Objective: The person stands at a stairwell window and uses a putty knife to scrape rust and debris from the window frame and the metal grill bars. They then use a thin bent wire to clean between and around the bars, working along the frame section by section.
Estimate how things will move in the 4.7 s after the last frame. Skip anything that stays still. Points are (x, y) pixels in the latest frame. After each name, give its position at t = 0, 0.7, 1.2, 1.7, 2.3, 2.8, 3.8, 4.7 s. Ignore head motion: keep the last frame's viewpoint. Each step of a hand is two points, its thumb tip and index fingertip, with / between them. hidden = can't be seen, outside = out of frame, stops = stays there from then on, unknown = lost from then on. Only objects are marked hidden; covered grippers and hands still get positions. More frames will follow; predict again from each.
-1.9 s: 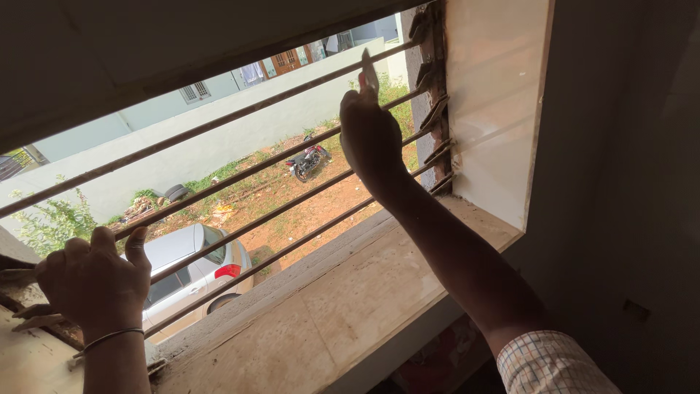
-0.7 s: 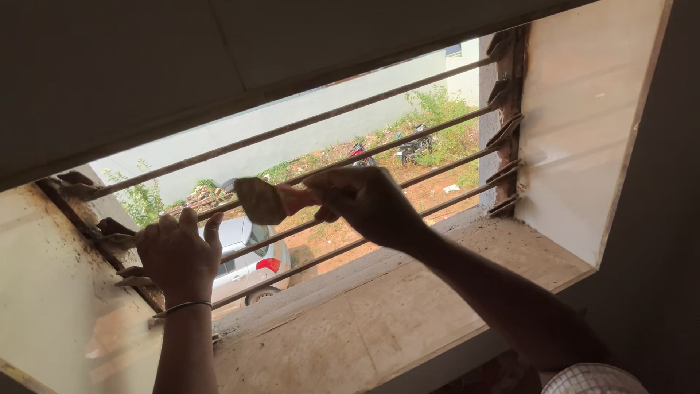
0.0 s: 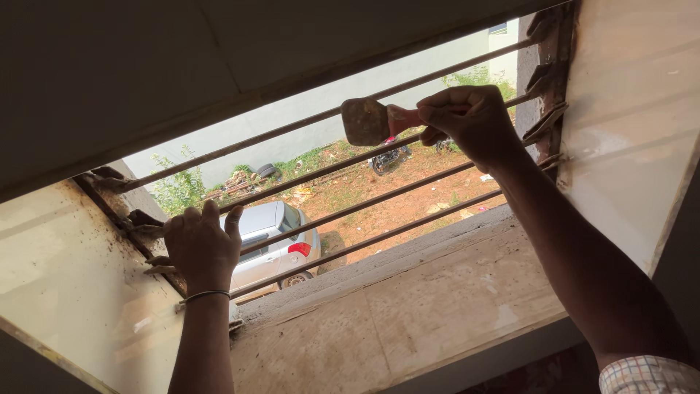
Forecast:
putty knife with red handle: (394, 119) (216, 160) (506, 79) (300, 130) (205, 161) (162, 181) (420, 113) (369, 98)
left hand: (241, 208)/(212, 212) (239, 205)/(209, 206) (243, 205)/(213, 206) (246, 199)/(215, 200) (248, 211)/(213, 199) (245, 216)/(217, 196) (246, 222)/(212, 194) (359, 108)/(345, 92)
right hand: (428, 110)/(424, 104) (234, 158)/(230, 155) (545, 74)/(542, 70) (328, 121)/(329, 123) (216, 149)/(213, 148) (193, 163)/(190, 162) (424, 148)/(421, 133) (409, 295)/(408, 277)

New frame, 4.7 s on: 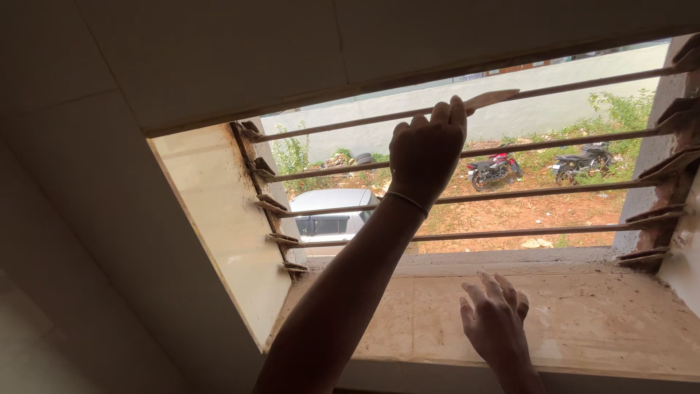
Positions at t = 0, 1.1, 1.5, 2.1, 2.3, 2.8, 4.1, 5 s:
putty knife with red handle: (470, 106) (273, 141) (288, 162) (266, 163) (260, 189) (329, 146) (476, 216) (623, 96)
left hand: (458, 114)/(449, 97) (273, 149)/(261, 136) (289, 168)/(279, 151) (256, 175)/(252, 171) (259, 190)/(270, 202) (325, 140)/(331, 132) (473, 230)/(476, 217) (416, 226)/(398, 197)
right hand: (464, 305)/(468, 288) (455, 310)/(459, 296) (455, 309)/(459, 296) (456, 306)/(460, 293) (456, 306)/(461, 294) (459, 307)/(462, 298) (476, 286)/(493, 266) (697, 107)/(659, 91)

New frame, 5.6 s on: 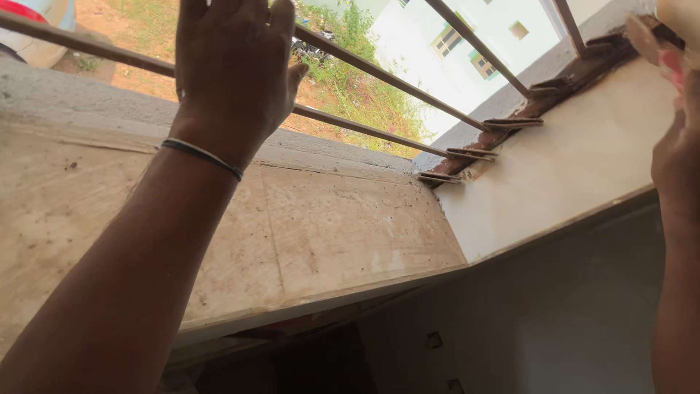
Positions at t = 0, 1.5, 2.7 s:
putty knife with red handle: (667, 60) (577, 74) (581, 74)
left hand: (295, 65)/(268, 22) (286, 64)/(266, 19) (275, 63)/(261, 12)
right hand: (678, 111)/(682, 88) (628, 71)/(611, 61) (578, 99)/(574, 85)

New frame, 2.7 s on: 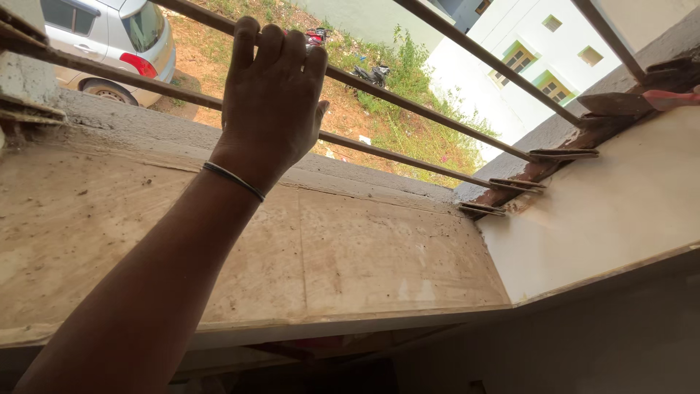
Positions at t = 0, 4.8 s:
putty knife with red handle: (654, 101) (376, 218)
left hand: (321, 101)/(309, 59) (287, 107)/(282, 69)
right hand: (653, 128)/(646, 112) outside/(496, 392)

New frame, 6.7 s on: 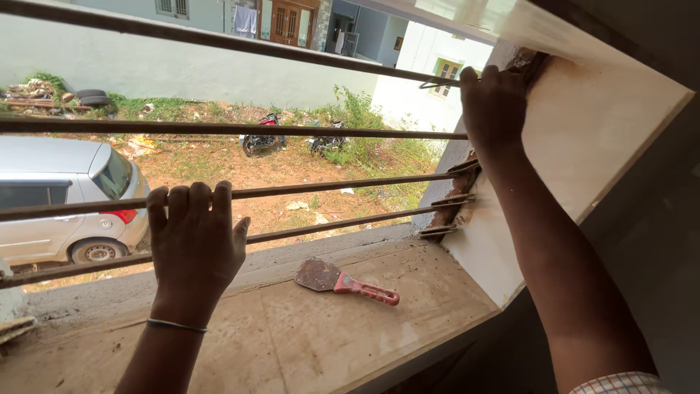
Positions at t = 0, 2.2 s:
left hand: (244, 222)/(221, 188) (228, 205)/(224, 190)
right hand: (473, 80)/(475, 84) (502, 69)/(498, 73)

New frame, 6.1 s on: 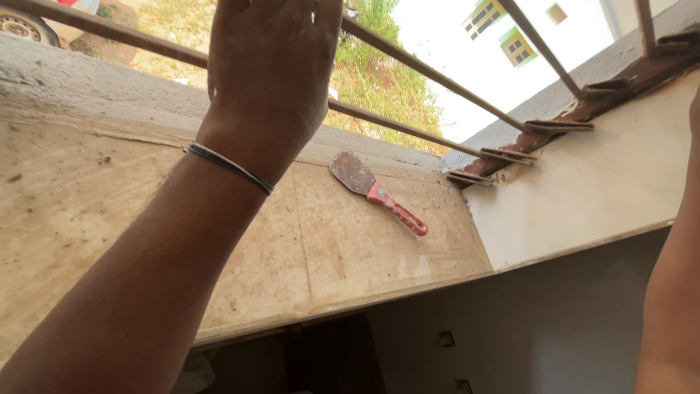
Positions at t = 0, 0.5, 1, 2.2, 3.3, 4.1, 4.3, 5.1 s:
thin bent metal wire: hidden (500, 285) (443, 251) (426, 246) (430, 253) (556, 52) outside outside
left hand: (301, 38)/(313, 6) (354, 64)/(359, 6) (670, 53)/(629, 36) (624, 15)/(606, 22) (609, 75)/(589, 70) (577, 79)/(602, 55) (627, 2)/outside (599, 11)/(585, 20)
right hand: (649, 58)/(649, 60) (490, 245)/(490, 243) (448, 231)/(442, 226) (430, 230)/(426, 231) (432, 231)/(435, 231) (396, 211)/(439, 174) (396, 211)/(442, 177) (392, 216)/(435, 176)

